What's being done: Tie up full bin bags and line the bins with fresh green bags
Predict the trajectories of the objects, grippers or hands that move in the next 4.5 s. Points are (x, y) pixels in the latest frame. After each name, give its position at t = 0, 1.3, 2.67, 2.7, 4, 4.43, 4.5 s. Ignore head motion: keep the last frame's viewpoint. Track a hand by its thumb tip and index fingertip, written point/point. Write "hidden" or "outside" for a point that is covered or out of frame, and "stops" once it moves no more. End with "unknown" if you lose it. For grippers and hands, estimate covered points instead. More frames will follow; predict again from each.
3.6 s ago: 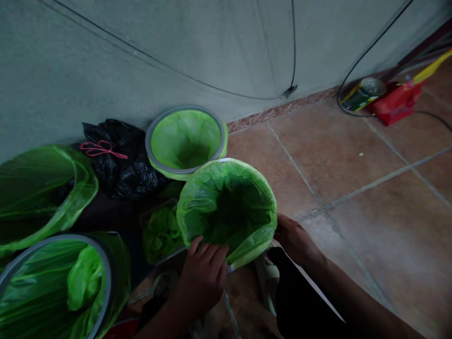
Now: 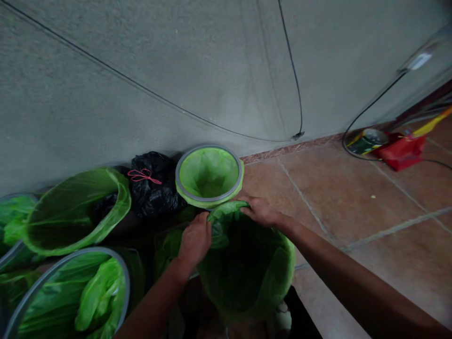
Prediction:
left hand: (208, 223)/(209, 216) (219, 211)/(225, 207) (282, 221)/(285, 213) (283, 223)/(286, 214) (278, 228)/(288, 218) (290, 314)/(291, 289) (288, 317)/(287, 289)
right hand: (242, 209)/(235, 203) (243, 207)/(244, 209) (300, 235)/(292, 230) (301, 235)/(290, 231) (286, 237)/(283, 231) (306, 265)/(293, 258) (304, 268)/(288, 262)

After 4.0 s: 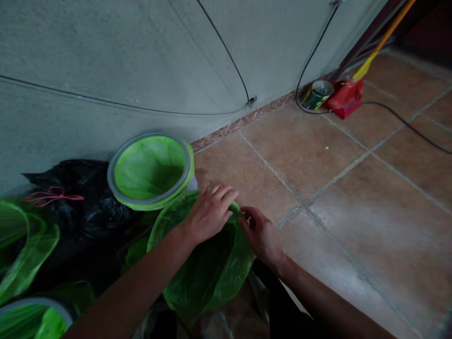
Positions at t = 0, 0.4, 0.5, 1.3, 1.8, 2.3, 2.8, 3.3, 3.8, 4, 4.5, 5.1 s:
green bin bag: (203, 253) (199, 248) (200, 248) (195, 253) (202, 242) (210, 236) (196, 252) (215, 239) (207, 243) stops
grey plastic bin rim ring: (149, 169) (149, 169) (149, 169) (149, 169) (149, 169) (149, 169) (149, 169) (149, 169) (149, 169) (151, 173) (135, 167) (175, 310)
left hand: (229, 212)/(238, 198) (244, 296)/(246, 270) (246, 297)/(245, 269) (169, 334)/(178, 295) (179, 327)/(191, 315) (189, 297)/(193, 299) (129, 299)/(135, 281) (160, 268)/(157, 263) (128, 277)/(130, 268) (110, 285)/(118, 273) (47, 299)/(83, 274) (45, 329)/(84, 279)
right hand: (240, 218)/(239, 211) (258, 241)/(245, 238) (257, 244)/(242, 243) (261, 292)/(242, 289) (223, 309)/(213, 307) (231, 292)/(222, 288) (196, 321)/(182, 307) (195, 287)/(190, 298) (139, 209)/(144, 200) (145, 211)/(153, 209) (131, 226)/(134, 216) (271, 320)/(273, 255)

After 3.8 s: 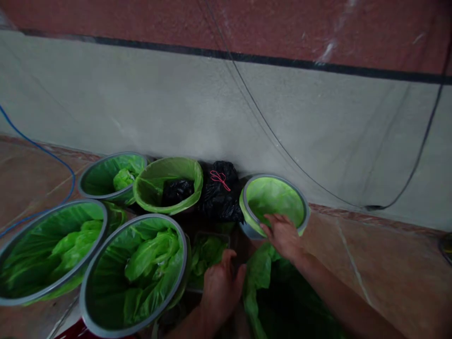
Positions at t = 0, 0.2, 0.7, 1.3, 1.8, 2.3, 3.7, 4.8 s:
green bin bag: (291, 299) (291, 299) (291, 299) (291, 299) (291, 299) (291, 299) (291, 299) (300, 305)
grey plastic bin rim ring: (275, 203) (274, 202) (295, 201) outside outside (304, 313) (304, 311) (305, 307)
left hand: (239, 266)/(236, 258) (228, 259)/(229, 255) (222, 240)/(222, 237) (277, 276)/(256, 251) (292, 291)/(272, 262) (272, 274)/(258, 254) (261, 266)/(258, 253) (250, 338)/(253, 319)
right hand: (263, 223)/(264, 218) (260, 225)/(260, 228) (286, 241)/(280, 233) outside outside (367, 331)/(349, 318) (316, 271)/(307, 249) outside

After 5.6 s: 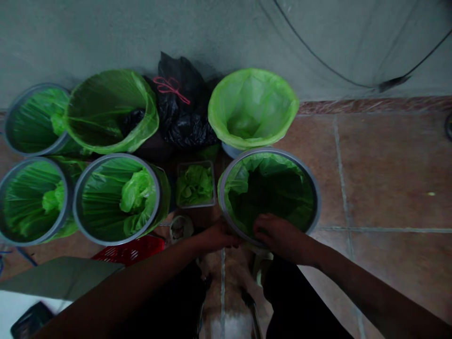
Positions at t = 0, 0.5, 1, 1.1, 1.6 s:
left hand: (246, 246)/(244, 240) (245, 243)/(245, 240) (247, 244)/(248, 239) (247, 243)/(250, 236) (211, 194)/(212, 190)
right hand: (258, 232)/(257, 239) (263, 223)/(261, 226) (261, 244)/(252, 240) (261, 243)/(252, 240) (292, 210)/(291, 194)

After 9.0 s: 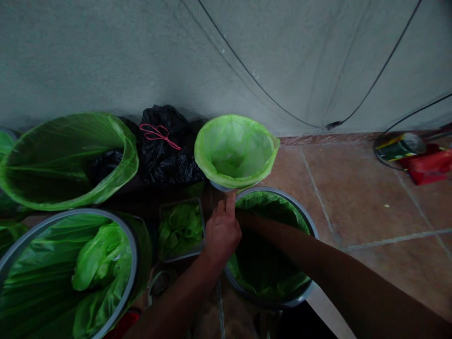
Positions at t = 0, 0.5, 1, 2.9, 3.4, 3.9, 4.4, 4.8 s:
blue-grey plastic waste bin: (270, 250) (270, 250) (270, 250) (270, 250) (272, 248) (296, 230) (291, 226) (318, 205)
green bin bag: hidden (270, 248) (272, 247) (270, 247) (279, 248) (303, 230) (298, 225) (326, 202)
grey plastic bin rim ring: (270, 247) (270, 247) (270, 247) (270, 247) (274, 246) (299, 229) (295, 224) (324, 203)
left hand: (231, 219)/(233, 193) (230, 219)/(233, 192) (232, 217)/(232, 191) (278, 241)/(277, 240) (231, 234)/(222, 244) (260, 189)/(260, 196) unknown

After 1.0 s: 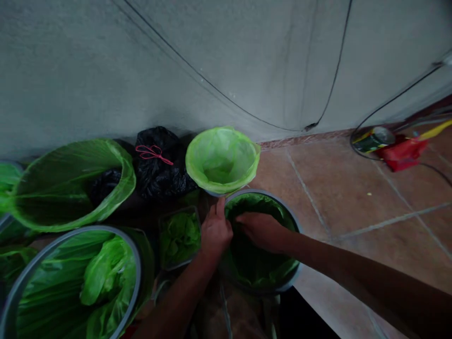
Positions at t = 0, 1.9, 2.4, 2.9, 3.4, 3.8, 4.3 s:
blue-grey plastic waste bin: (260, 245) (260, 245) (262, 244) (282, 226) (279, 223) (300, 201) (294, 157)
green bin bag: (260, 243) (261, 243) (267, 243) (286, 225) (283, 221) (306, 198) (302, 149)
grey plastic bin rim ring: (261, 242) (261, 242) (264, 243) (284, 225) (281, 221) (304, 199) (300, 150)
left hand: (225, 220)/(222, 197) (266, 238)/(266, 237) (224, 235)/(217, 246) (245, 193)/(246, 199) unknown
right hand: (247, 227)/(241, 224) (309, 236)/(296, 230) (312, 236)/(296, 239) (323, 246)/(310, 244) (320, 238)/(306, 235) (333, 221)/(321, 222) (314, 168)/(310, 173)

